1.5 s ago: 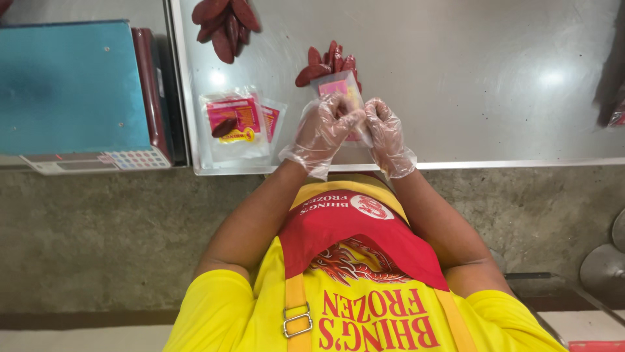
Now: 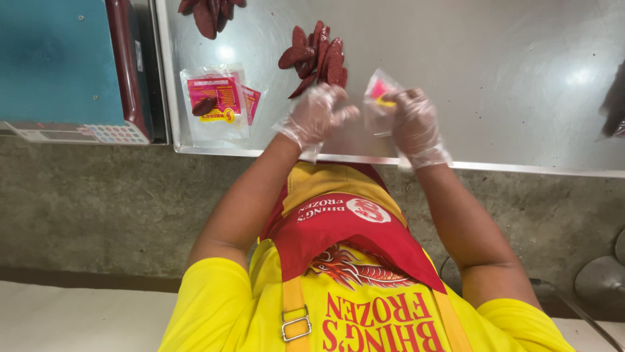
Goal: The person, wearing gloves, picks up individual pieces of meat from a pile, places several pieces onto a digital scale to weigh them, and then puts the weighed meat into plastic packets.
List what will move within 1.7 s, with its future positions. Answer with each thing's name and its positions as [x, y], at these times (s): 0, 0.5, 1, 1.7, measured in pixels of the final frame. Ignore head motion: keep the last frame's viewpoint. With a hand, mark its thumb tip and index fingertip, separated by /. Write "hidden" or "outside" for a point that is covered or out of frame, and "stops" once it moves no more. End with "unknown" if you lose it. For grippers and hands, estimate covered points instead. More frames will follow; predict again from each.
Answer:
clear plastic packet with pink label: [384, 100] [389, 92] [397, 98] [389, 101]
dark red meat slice: hidden [323, 71] [357, 124] hidden
left hand: [353, 109]/[346, 91] [323, 79]/[319, 69] [354, 136]/[355, 126] [355, 117]/[357, 120]
right hand: [399, 98]/[385, 95] [379, 109]/[372, 95] [378, 110]/[378, 93] [370, 114]/[372, 98]

